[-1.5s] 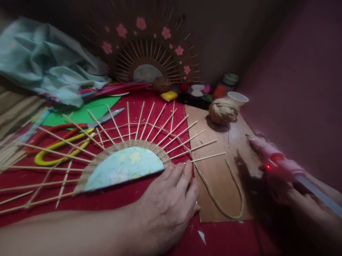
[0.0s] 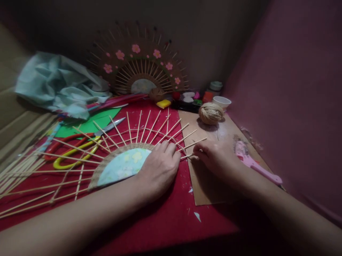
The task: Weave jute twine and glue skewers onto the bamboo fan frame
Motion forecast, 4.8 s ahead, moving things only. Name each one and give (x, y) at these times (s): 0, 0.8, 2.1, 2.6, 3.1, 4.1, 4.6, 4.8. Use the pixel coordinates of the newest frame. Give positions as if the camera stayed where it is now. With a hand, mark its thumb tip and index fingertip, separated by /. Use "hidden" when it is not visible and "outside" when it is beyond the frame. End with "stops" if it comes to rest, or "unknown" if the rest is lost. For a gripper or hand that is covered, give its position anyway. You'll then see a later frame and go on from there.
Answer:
bamboo skewer fan frame with blue centre: (124, 156) (124, 156) (124, 156) (124, 155) (127, 152) (115, 147) (97, 120) (94, 101)
left hand: (176, 159)/(174, 162) (177, 160)/(180, 155) (183, 163)/(188, 156) (172, 151)/(167, 158) (166, 162)/(161, 158) (159, 211)/(167, 206) (142, 127)/(149, 128) (143, 109)/(143, 110)
right hand: (198, 152)/(196, 156) (190, 148)/(192, 150) (223, 131)/(220, 126) (227, 181)/(216, 184) unknown

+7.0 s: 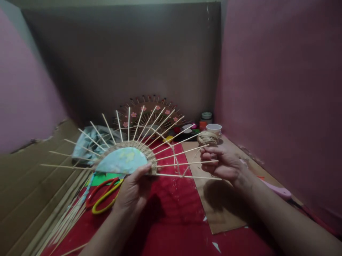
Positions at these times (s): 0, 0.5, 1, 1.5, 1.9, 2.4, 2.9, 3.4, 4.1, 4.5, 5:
bamboo skewer fan frame with blue centre: (124, 154) (124, 154) (142, 157) (140, 157) (138, 156) (135, 154) (143, 158) (151, 161) (139, 163) (158, 156) (181, 135)
left hand: (151, 166)/(150, 165) (150, 167)/(149, 168) (158, 175)/(154, 174) (158, 176)/(155, 175) unknown
right hand: (205, 150)/(204, 151) (200, 153)/(201, 153) (188, 159)/(191, 161) (195, 155)/(198, 157) (202, 153)/(208, 158) (202, 151)/(209, 155) (204, 153)/(210, 156) (188, 155)/(192, 159) (183, 185)/(174, 161) (191, 147)/(185, 138) (205, 129)/(207, 122)

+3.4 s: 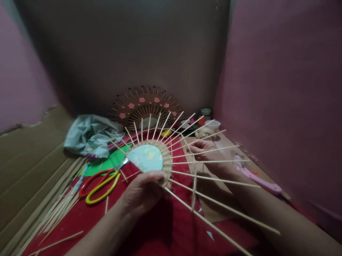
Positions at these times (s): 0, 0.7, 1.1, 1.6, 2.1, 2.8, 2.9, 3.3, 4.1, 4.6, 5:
bamboo skewer fan frame with blue centre: (149, 153) (136, 154) (157, 148) (181, 128) (192, 98) (186, 132) (183, 140) (176, 201) (180, 198) stops
ball of jute twine: (206, 133) (206, 133) (206, 133) (206, 133) (206, 133) (161, 138) (158, 139) (162, 157) stops
left hand: (163, 176)/(162, 177) (165, 157)/(169, 162) (187, 148)/(193, 158) (194, 156)/(187, 152) (193, 128)/(192, 133) (113, 135)/(111, 130) (112, 141)/(111, 135) (147, 149)/(152, 142) (168, 153)/(170, 157) (155, 168)/(159, 172) (134, 153)/(136, 157)
right hand: (186, 149)/(190, 152) (181, 177)/(173, 154) (191, 140)/(184, 132) (205, 123)/(208, 116) (231, 95)/(233, 79) (212, 124)/(210, 118) (207, 130)/(206, 124) (189, 166)/(183, 157) (192, 160)/(188, 148) (195, 163)/(187, 151) (193, 162)/(188, 156)

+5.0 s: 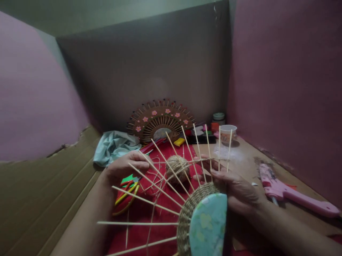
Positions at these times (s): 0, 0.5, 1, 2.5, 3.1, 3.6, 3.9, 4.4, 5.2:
left hand: (150, 165)/(153, 168) (148, 139)/(151, 140) (145, 142)/(146, 143) (146, 175)/(149, 175) (132, 154)/(130, 159) (133, 162)/(135, 169) (148, 197)/(148, 201) (152, 181)/(161, 171) (166, 181)/(170, 178)
right hand: (211, 173)/(204, 166) (209, 172)/(201, 161) (209, 173)/(203, 162) (213, 169)/(210, 155) (211, 173)/(208, 157) (214, 171)/(212, 156) (214, 170)/(210, 156) (214, 167)/(211, 153) (212, 168)/(205, 157)

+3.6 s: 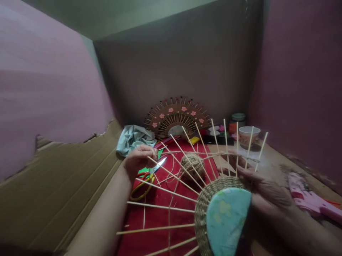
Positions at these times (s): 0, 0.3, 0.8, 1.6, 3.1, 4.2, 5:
bamboo skewer fan frame with blue centre: (222, 211) (222, 210) (221, 210) (219, 211) (216, 197) (218, 194) (220, 186)
left hand: (153, 154)/(154, 161) (166, 187)/(165, 191) (170, 173)/(178, 165) (183, 174)/(187, 172) (148, 157)/(144, 164) (151, 164)/(149, 168) (154, 182)/(157, 184)
right hand: (234, 171)/(233, 156) (234, 170)/(230, 156) (234, 167)/(231, 153) (232, 169)/(224, 157) (229, 173)/(224, 160) (231, 170)/(226, 156) (235, 168)/(230, 153)

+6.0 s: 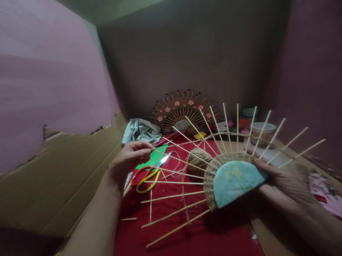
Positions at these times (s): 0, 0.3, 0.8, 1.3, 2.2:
left hand: (152, 152)/(153, 151) (149, 149)/(154, 142) (175, 182)/(174, 184) (172, 171)/(183, 162) (184, 169)/(190, 162)
right hand: (251, 163)/(246, 146) (250, 164)/(247, 146) (252, 163)/(248, 146) (250, 165)/(244, 148) (233, 177)/(231, 170)

